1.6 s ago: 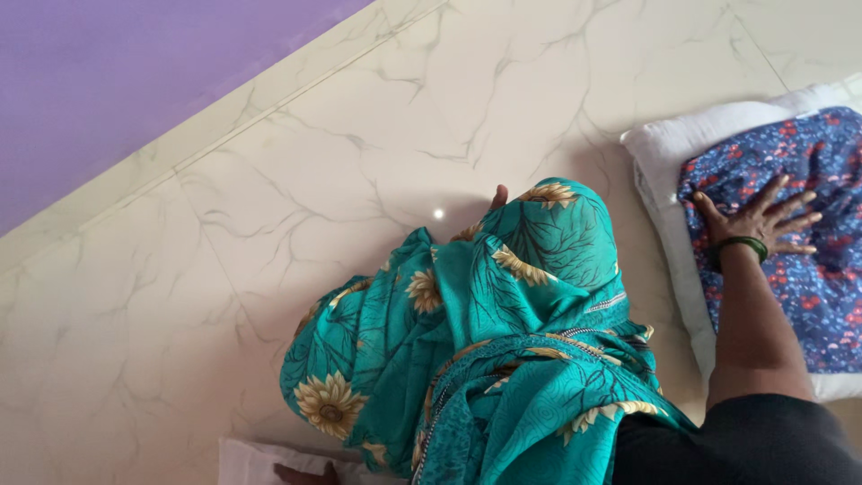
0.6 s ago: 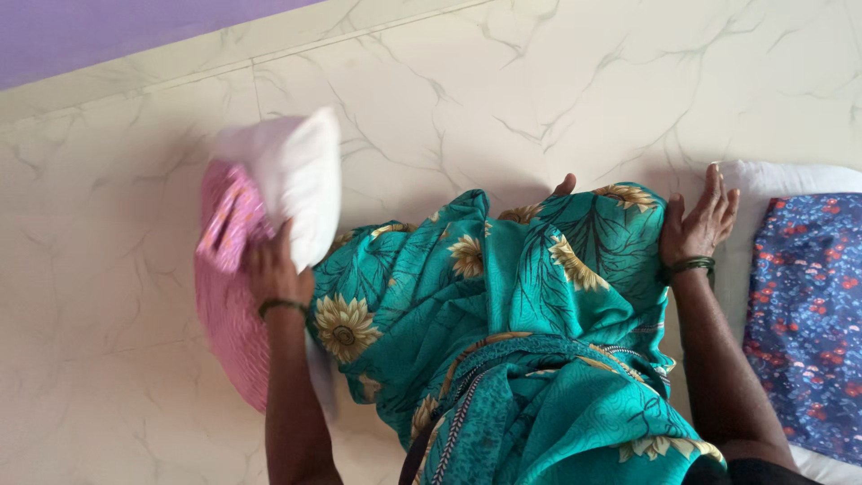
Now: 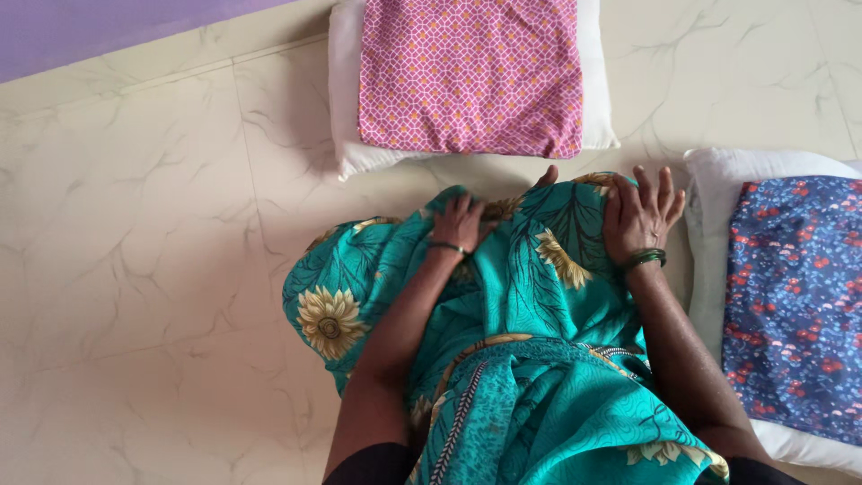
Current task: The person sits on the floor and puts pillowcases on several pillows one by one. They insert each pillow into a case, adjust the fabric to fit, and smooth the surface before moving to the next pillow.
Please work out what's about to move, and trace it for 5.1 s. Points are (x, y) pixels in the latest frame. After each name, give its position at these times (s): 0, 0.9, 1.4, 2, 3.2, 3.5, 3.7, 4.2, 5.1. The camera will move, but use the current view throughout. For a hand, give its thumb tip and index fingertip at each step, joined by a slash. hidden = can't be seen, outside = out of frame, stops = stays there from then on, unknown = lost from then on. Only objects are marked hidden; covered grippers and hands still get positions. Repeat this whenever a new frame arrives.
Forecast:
pink patterned pillowcase: (469, 74) (469, 74) (469, 74) (469, 74) (469, 74) (472, 64) (387, 99) (406, 120) (420, 208)
left hand: (490, 224)/(481, 204) (455, 293)/(432, 277) (478, 293)/(449, 248) (464, 283)/(455, 258) (454, 267)/(453, 258) (386, 209)/(372, 183) (365, 182)/(368, 167) (371, 188)/(393, 163) (106, 323)/(108, 287)
right hand: (614, 195)/(617, 179) (522, 234)/(528, 208) (482, 289)/(476, 272) (478, 277)/(472, 261) (567, 116)/(618, 109) (523, 99)/(527, 64) (454, 201)/(418, 176) (429, 198)/(431, 157) (722, 129)/(710, 142)

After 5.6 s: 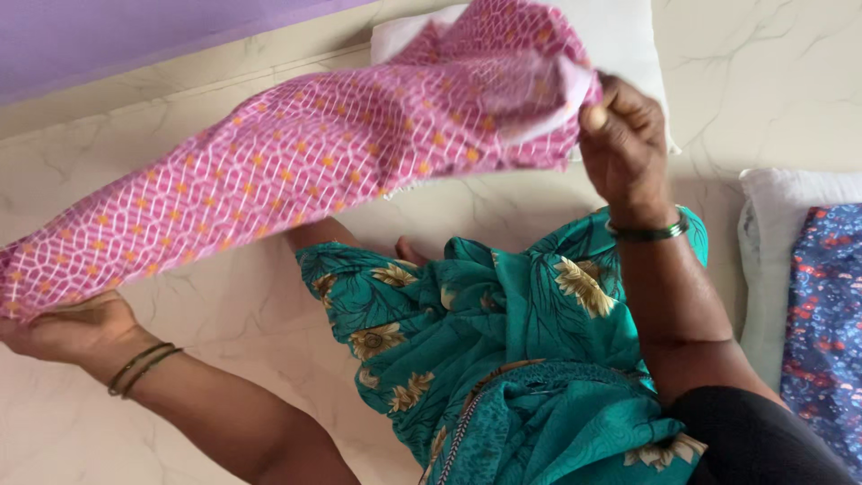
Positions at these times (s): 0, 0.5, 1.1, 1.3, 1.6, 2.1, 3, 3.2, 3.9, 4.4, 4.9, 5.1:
white pillow: (539, 74) (539, 74) (567, 62) (616, 69) (621, 93) (625, 96) (525, 171) (514, 150) (491, 145) (527, 137) stops
pink patterned pillowcase: (323, 148) (312, 170) (312, 170) (311, 183) (306, 191) (314, 188) (295, 186) (282, 193) (291, 187) (313, 204) (320, 203) (323, 199)
left hand: outside/(12, 259) (319, 219)/(305, 206) (417, 230)/(409, 215) (418, 229)/(407, 214) (413, 223)/(399, 208) (405, 221)/(396, 207) (372, 195)/(369, 170) (370, 197)/(370, 173) (379, 218)/(378, 214) (437, 226)/(437, 224) (447, 240)/(434, 239) (445, 238)/(436, 237)
right hand: (587, 117)/(581, 130) (487, 180)/(484, 138) (555, 147)/(556, 84) (606, 166)/(609, 98) (582, 206)/(578, 134) (569, 156)/(562, 142) (513, 233)/(503, 211) (474, 204)/(467, 181) (451, 190)/(404, 203) (430, 225)/(417, 209) (478, 237)/(451, 200) (506, 196)/(472, 188)

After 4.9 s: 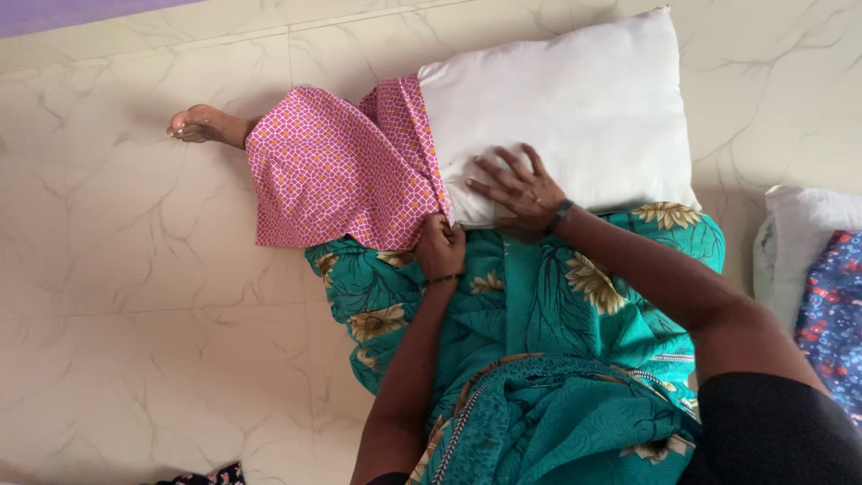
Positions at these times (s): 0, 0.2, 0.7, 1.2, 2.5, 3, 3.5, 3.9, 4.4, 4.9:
white pillow: (555, 124) (556, 123) (595, 195) (600, 231) (551, 226) (552, 248) (568, 240) (556, 236) (563, 212) (560, 184)
pink patterned pillowcase: (345, 164) (348, 161) (347, 147) (359, 154) (358, 161) (321, 186) (424, 179) (423, 152) (433, 145) (441, 135)
left hand: (459, 223)/(446, 220) (457, 221)/(448, 218) (427, 200)/(402, 201) (467, 235)/(461, 232) (427, 161)/(401, 140) (412, 133)/(405, 113) (547, 243)/(548, 238) (508, 207)/(503, 176) (450, 227)/(448, 228) (459, 229)/(442, 218)
right hand: (491, 223)/(470, 182) (524, 186)/(491, 173) (529, 167)/(459, 134) (491, 248)/(456, 214) (502, 193)/(521, 134) (470, 273)/(450, 208) (472, 239)/(473, 205) (522, 176)/(538, 154) (476, 281)/(471, 233) (538, 206)/(525, 171)

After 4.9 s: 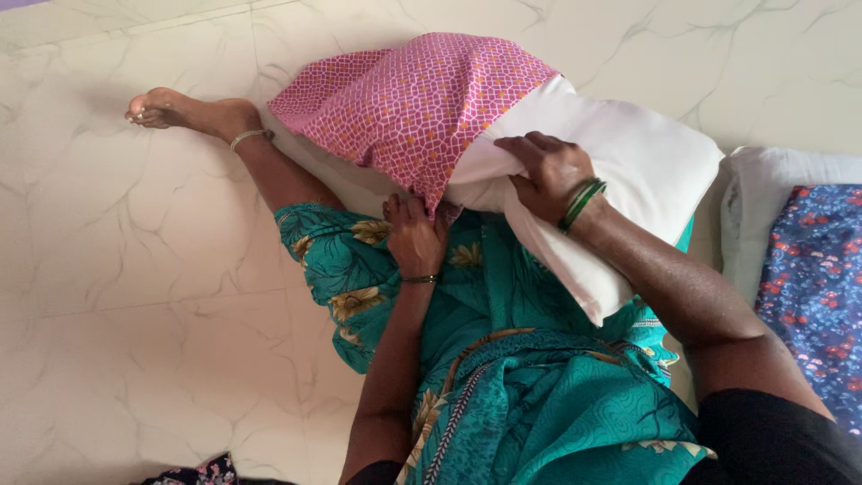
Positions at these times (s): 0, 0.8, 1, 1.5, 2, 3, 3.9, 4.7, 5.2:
white pillow: (539, 155) (502, 179) (495, 173) (481, 141) (447, 199) (437, 196) (527, 116) (525, 95) (501, 141)
pink patterned pillowcase: (411, 110) (385, 170) (382, 164) (374, 146) (348, 126) (407, 177) (470, 54) (468, 46) (444, 96)
left hand: (438, 209)/(419, 199) (516, 259)/(500, 266) (497, 247)/(484, 257) (491, 233)/(479, 239) (398, 167)/(358, 135) (603, 328)/(596, 314) (462, 179)/(447, 155) (449, 140)/(439, 130) (499, 221)/(508, 215)
right hand: (517, 180)/(502, 144) (449, 231)/(440, 210) (495, 182)/(489, 161) (572, 84)/(585, 57) (562, 344)/(537, 328) (517, 292)/(511, 254) (642, 110)/(645, 89) (563, 198)/(531, 160) (500, 239)/(482, 204)

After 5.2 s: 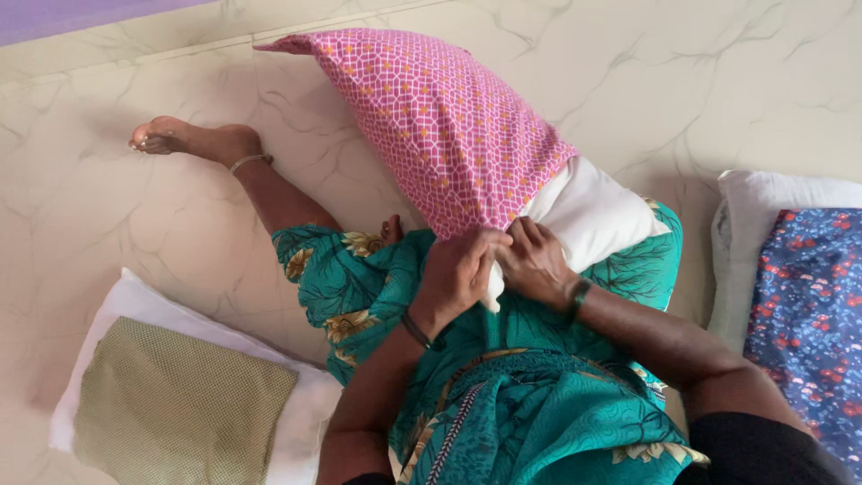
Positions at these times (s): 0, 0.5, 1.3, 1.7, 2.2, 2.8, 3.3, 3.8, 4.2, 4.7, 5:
white pillow: (498, 168) (436, 175) (366, 179) (388, 178) (511, 138) (552, 113) (553, 142) (466, 142) (456, 162) stops
pink patterned pillowcase: (444, 128) (375, 154) (358, 145) (385, 164) (506, 144) (551, 120) (552, 149) (466, 142) (456, 162) stops
left hand: (497, 244)/(505, 238) (361, 257)/(366, 247) (385, 291)/(357, 270) (405, 289)/(393, 275) (538, 219)/(541, 188) (451, 227)/(441, 218) (487, 268)/(484, 250) (444, 243)/(445, 238) (417, 264)/(413, 273) (417, 187)/(394, 163) (413, 189)/(394, 162)
right hand: (498, 260)/(481, 227) (423, 256)/(414, 219) (427, 227)/(428, 181) (414, 267)/(407, 265) (561, 252)/(545, 247) (631, 219)/(639, 201) (518, 275)/(523, 265) (448, 243)/(433, 223) (477, 283)/(465, 255) (459, 276)/(457, 277) (503, 277)/(499, 254)

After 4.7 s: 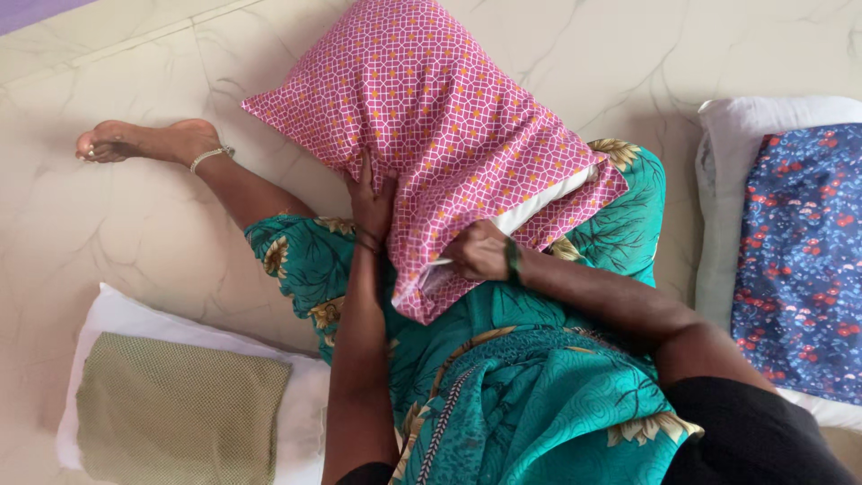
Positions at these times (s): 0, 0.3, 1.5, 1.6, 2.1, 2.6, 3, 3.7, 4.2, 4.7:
white pillow: (431, 141) (430, 145) (457, 144) (457, 145) (445, 129) (437, 118) (437, 120) (411, 126) (412, 143) (448, 128)
pink patterned pillowcase: (431, 141) (430, 145) (457, 144) (457, 145) (445, 129) (437, 121) (437, 124) (411, 132) (412, 149) (448, 134)
left hand: (390, 171)/(362, 148) (387, 173)/(362, 147) (459, 250)/(425, 194) (471, 268)/(439, 209) (513, 284)/(493, 243) (488, 260)/(463, 216) (475, 269)/(464, 256) (408, 221)/(389, 203) (526, 253)/(520, 249) (433, 286)/(420, 275)
right hand: (446, 260)/(444, 260) (490, 256)/(483, 233) (618, 190)/(618, 177) (596, 211)/(601, 211) (513, 240)/(515, 215) (523, 238)/(518, 225) (503, 263)/(486, 228) (536, 238)/(539, 221) (539, 248)/(547, 225) (574, 193)/(603, 173)

